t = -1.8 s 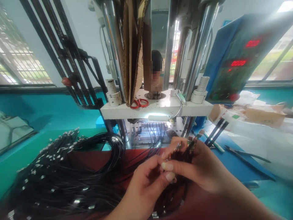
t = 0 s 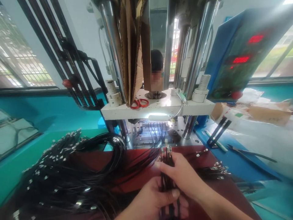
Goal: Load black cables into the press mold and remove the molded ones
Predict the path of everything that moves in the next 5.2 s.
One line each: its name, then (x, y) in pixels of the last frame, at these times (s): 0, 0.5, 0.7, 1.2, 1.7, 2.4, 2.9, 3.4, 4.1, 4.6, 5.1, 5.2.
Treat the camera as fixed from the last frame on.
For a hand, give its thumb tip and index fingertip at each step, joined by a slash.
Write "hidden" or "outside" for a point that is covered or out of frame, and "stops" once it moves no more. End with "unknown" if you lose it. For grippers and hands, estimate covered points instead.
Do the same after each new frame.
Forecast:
bunch of black cables with metal plugs: (168, 180) (175, 185) (175, 191) (171, 188) (163, 188) (173, 193) (180, 199) (180, 199) (174, 196) (173, 196) (174, 199) (174, 199)
slotted metal fixture bar: (149, 144) (149, 144) (149, 144) (157, 145) (179, 163) (193, 169) (191, 171) (191, 169) (192, 169) (192, 170) (190, 171) (190, 171)
left hand: (180, 195)/(182, 197) (183, 174)/(184, 178) (182, 183)/(183, 182) (177, 178)/(177, 177) (175, 180)/(173, 182) (192, 193)/(184, 196) (198, 203)/(200, 213) (197, 202)/(197, 213) (183, 186)/(181, 184) (186, 187)/(181, 187) (191, 190)/(188, 197) (191, 192)/(188, 197)
right hand: (158, 162)/(159, 162) (164, 155)/(166, 165) (167, 147)/(164, 152) (172, 148)/(171, 149) (185, 179)/(179, 171) (196, 176)/(185, 169) (194, 181)/(186, 172) (194, 183)/(186, 173) (196, 180)/(187, 172) (195, 180)/(186, 173) (194, 183)/(185, 173) (193, 184)/(185, 173)

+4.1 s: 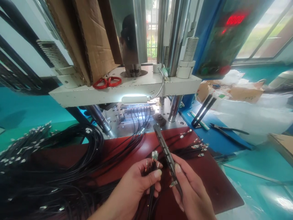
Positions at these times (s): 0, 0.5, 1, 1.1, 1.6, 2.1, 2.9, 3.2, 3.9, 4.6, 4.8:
bunch of black cables with metal plugs: (152, 183) (152, 184) (153, 186) (153, 186) (144, 184) (146, 186) (149, 187) (148, 188) (147, 187) stops
slotted metal fixture bar: (168, 159) (168, 160) (166, 161) (166, 161) (167, 160) (167, 161) (163, 162) (162, 162) (165, 161) (163, 163) (163, 163)
left hand: (163, 172)/(162, 169) (166, 172)/(161, 172) (171, 175)/(168, 181) (171, 176)/(168, 181) (153, 162)/(151, 163) (161, 173)/(155, 172) (166, 172)/(161, 178) (166, 171)/(161, 175) (156, 168)/(153, 166) (156, 175)/(156, 171) (158, 173)/(157, 171)
right hand: (176, 164)/(169, 156) (176, 164)/(169, 157) (174, 167)/(168, 157) (173, 168)/(168, 157) (176, 164)/(169, 156) (175, 165)/(168, 157) (172, 169)/(166, 158) (171, 169)/(165, 158) (174, 166)/(167, 158) (172, 168)/(166, 159) (172, 169)/(165, 159)

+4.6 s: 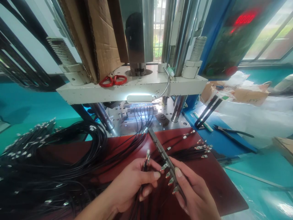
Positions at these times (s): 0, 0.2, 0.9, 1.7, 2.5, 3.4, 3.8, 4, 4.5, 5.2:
bunch of black cables with metal plugs: (149, 186) (149, 186) (147, 186) (148, 185) (145, 181) stops
left hand: (160, 174)/(160, 170) (161, 172)/(160, 171) (153, 163)/(154, 161) (161, 162)/(157, 168) (143, 150)/(148, 151) (154, 153)/(153, 161) unknown

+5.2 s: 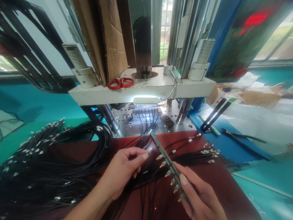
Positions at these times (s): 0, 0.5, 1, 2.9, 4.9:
bunch of black cables with metal plugs: (149, 183) (148, 184) (148, 184) (147, 181) (150, 170)
bunch of black cables with molded ends: (143, 139) (143, 139) (143, 139) (139, 138) (145, 148)
left hand: (149, 153)/(149, 157) (154, 155)/(155, 158) (156, 156)/(156, 160) (149, 129)/(145, 125) (155, 136)/(157, 136)
right hand: (181, 176)/(175, 165) (181, 177)/(174, 165) (180, 177)/(174, 164) (174, 178)/(173, 168) unknown

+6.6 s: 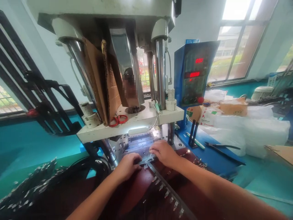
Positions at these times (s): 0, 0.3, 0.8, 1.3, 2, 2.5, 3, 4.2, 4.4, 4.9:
bunch of black cables with metal plugs: (149, 197) (149, 197) (149, 197) (149, 201) (146, 166) (145, 163) (145, 161) (146, 159) stops
slotted metal fixture bar: (168, 188) (168, 188) (170, 191) (171, 185) (142, 138) (142, 137) (142, 137) hidden hidden hidden
translucent plastic runner: (148, 158) (143, 146) hidden hidden hidden hidden hidden hidden hidden hidden
left hand: (140, 168)/(142, 163) (136, 161)/(138, 160) (145, 169)/(154, 163) (143, 173)/(147, 172) (132, 139)/(130, 139) unknown
right hand: (151, 152)/(152, 155) (146, 144)/(146, 147) unknown

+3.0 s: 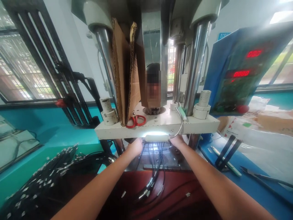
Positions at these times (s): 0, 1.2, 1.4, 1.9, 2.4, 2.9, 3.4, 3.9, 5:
right hand: (167, 133)/(169, 131) (166, 143)/(167, 143) (166, 140)/(166, 139) (164, 141)/(165, 140) (162, 141)/(163, 140) (157, 141)/(157, 139) (152, 142)/(154, 142) (149, 143)/(152, 142) (145, 145)/(149, 141)

